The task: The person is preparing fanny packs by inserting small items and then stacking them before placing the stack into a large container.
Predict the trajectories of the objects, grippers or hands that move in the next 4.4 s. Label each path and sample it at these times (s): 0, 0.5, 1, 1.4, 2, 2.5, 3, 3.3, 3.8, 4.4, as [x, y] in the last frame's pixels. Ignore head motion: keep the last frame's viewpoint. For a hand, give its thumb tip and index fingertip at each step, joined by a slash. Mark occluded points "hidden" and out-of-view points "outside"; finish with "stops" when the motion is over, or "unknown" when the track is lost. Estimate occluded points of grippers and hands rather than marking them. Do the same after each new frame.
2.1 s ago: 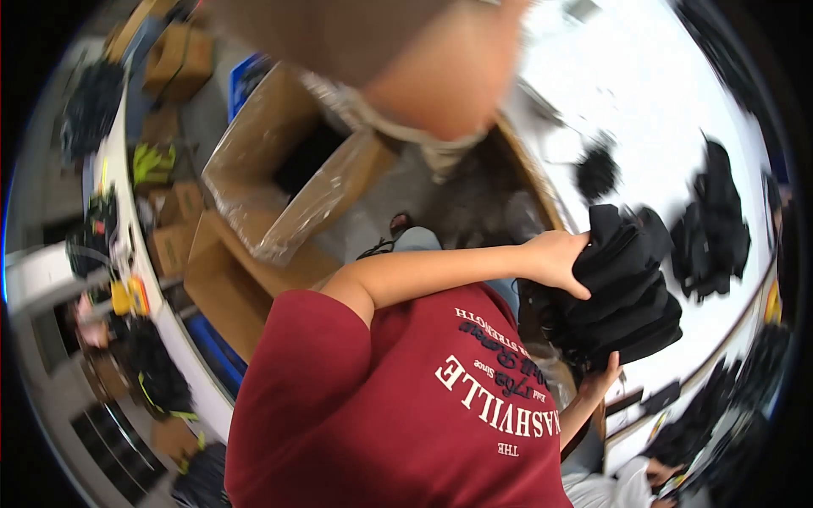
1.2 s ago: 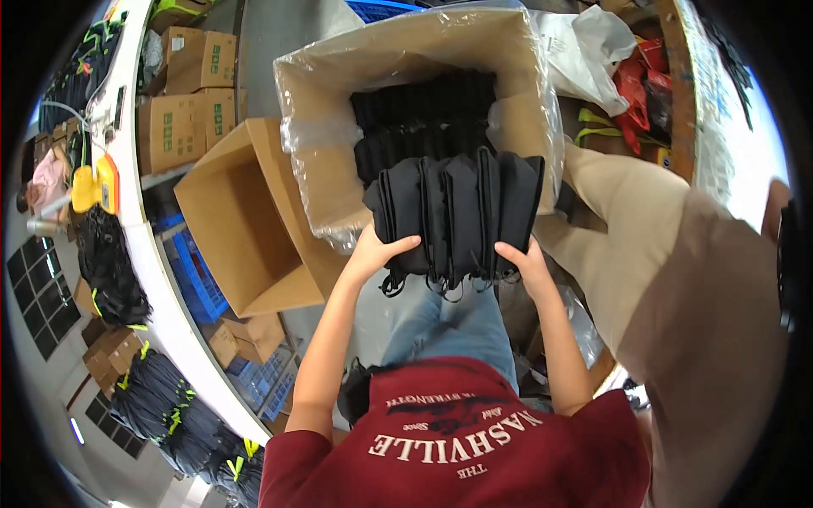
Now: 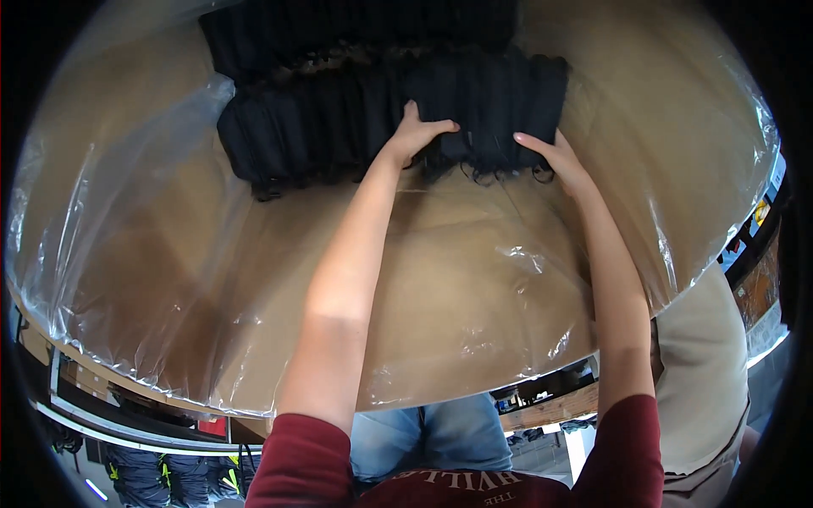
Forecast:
stack of black fanny packs: [490, 112] [471, 110] [477, 105] [479, 107] [483, 101] [618, 345] hidden hidden hidden hidden
left hand: [466, 129]/[440, 107] [421, 129]/[383, 105] [444, 116]/[450, 82] [474, 106]/[458, 92] [449, 170]/[451, 141] [371, 347]/[365, 322] [462, 358]/[456, 341] [527, 403]/[524, 389] [557, 424]/[552, 418] [592, 399]/[607, 399]
right hand: [523, 137]/[533, 121] [496, 122]/[534, 102] [481, 88]/[536, 86] [488, 101]/[537, 91] [492, 124]/[532, 104] [550, 400]/[557, 385] [429, 401]/[433, 393] [420, 370]/[411, 361] [454, 393]/[450, 385] [552, 422]/[560, 420]

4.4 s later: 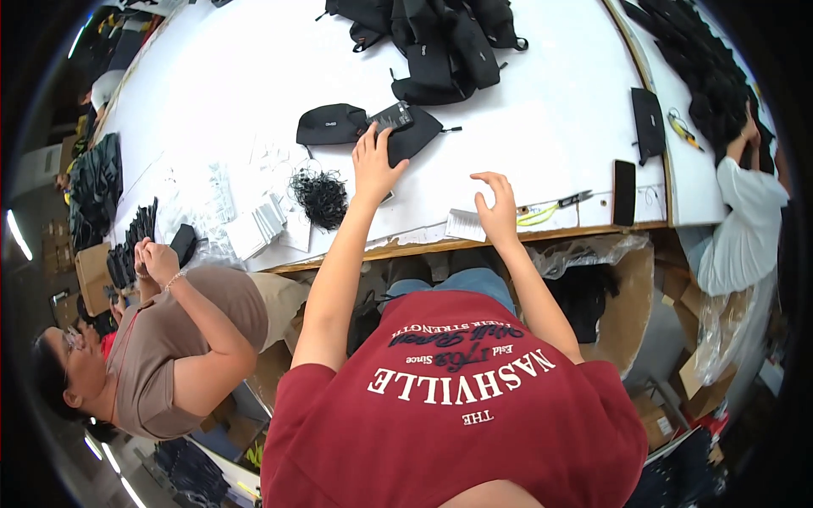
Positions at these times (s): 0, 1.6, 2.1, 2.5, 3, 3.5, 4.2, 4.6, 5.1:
black zippered fanny pack: [333, 124] [389, 193] [417, 229] [442, 237] [439, 238] [426, 230] [463, 231] [484, 231] [469, 221]
black hang tag with string: [391, 118] [459, 227] [483, 259] [518, 271] [522, 279] [515, 231] [487, 207] [471, 194] hidden
left hand: [402, 161]/[385, 129] [389, 210]/[388, 197] [402, 252]/[390, 251] [419, 263]/[401, 263] [415, 274]/[396, 271] [404, 259]/[388, 257] unknown
right hand: [481, 197]/[476, 179] [454, 194]/[440, 151] [496, 253]/[502, 237] [501, 231]/[510, 207] [506, 243]/[515, 228] [508, 258]/[501, 223] [550, 117]/[530, 135] [490, 192]/[496, 188] [506, 241]/[518, 225]

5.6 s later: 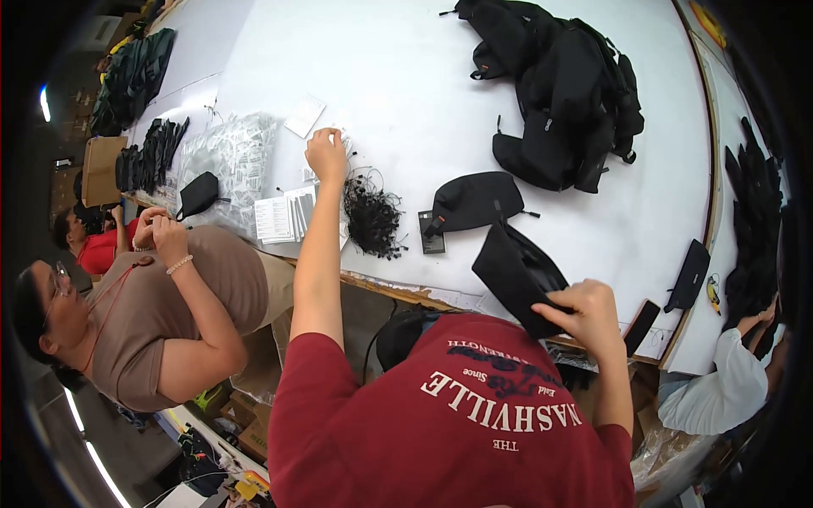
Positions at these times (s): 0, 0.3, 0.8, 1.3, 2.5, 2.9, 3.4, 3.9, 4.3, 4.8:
black zippered fanny pack: [523, 279] [510, 282] [514, 292] [508, 284] [499, 350] [471, 333] [472, 314] [489, 291] [444, 246] [397, 224]
left hand: [340, 139]/[335, 132] [342, 150]/[332, 137] [352, 138]/[350, 135] [484, 283]/[485, 238] [502, 281]/[520, 261] [433, 216]/[461, 213] [457, 243]/[472, 234] [453, 314]/[449, 264] [396, 256]/[393, 225] [350, 216]/[353, 213]
right hand: [538, 310]/[552, 303] [530, 315]/[543, 309] [530, 328]/[543, 322] [528, 328]/[539, 320] [536, 346]/[541, 339] [503, 400]/[505, 392] [514, 375]/[514, 366] [533, 297]/[516, 281] [488, 244]/[485, 206] [426, 200]/[427, 195]

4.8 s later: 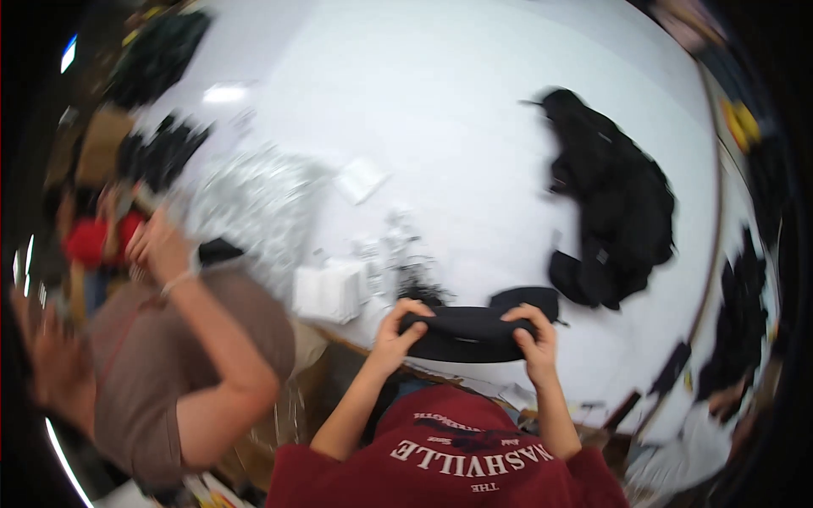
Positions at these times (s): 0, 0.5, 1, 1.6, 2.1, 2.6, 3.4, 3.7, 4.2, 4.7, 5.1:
black zippered fanny pack: [466, 334] [529, 357] [581, 365] stops
left hand: [430, 326]/[429, 318] [487, 334]/[495, 319] [373, 250]/[387, 252] [366, 245]/[380, 247] [417, 261]/[428, 266] [400, 289]/[412, 292] [341, 143]/[338, 140] [330, 135]/[309, 126] [341, 137]/[314, 127] [345, 151]/[336, 142] [321, 182]/[317, 155]
right hand: [513, 333]/[510, 323] [581, 357]/[570, 348] [607, 374]/[611, 372] [601, 350]/[610, 342] [596, 352]/[605, 344] [595, 356]/[604, 345] [567, 356]/[575, 340] [559, 368]/[573, 352] [549, 380]/[570, 364] [547, 380]/[569, 361] [530, 378]/[548, 360]

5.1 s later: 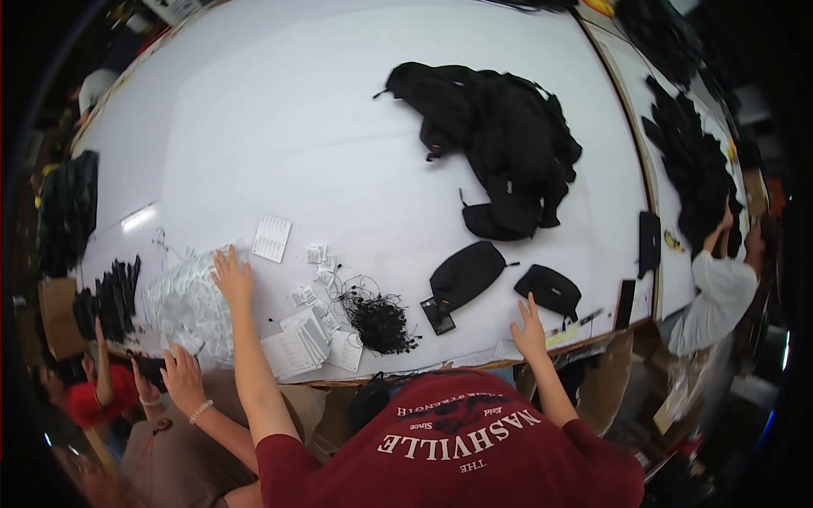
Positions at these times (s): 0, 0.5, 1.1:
right hand: [514, 327]/[520, 302] [495, 342]/[510, 318] [504, 339]/[519, 310]

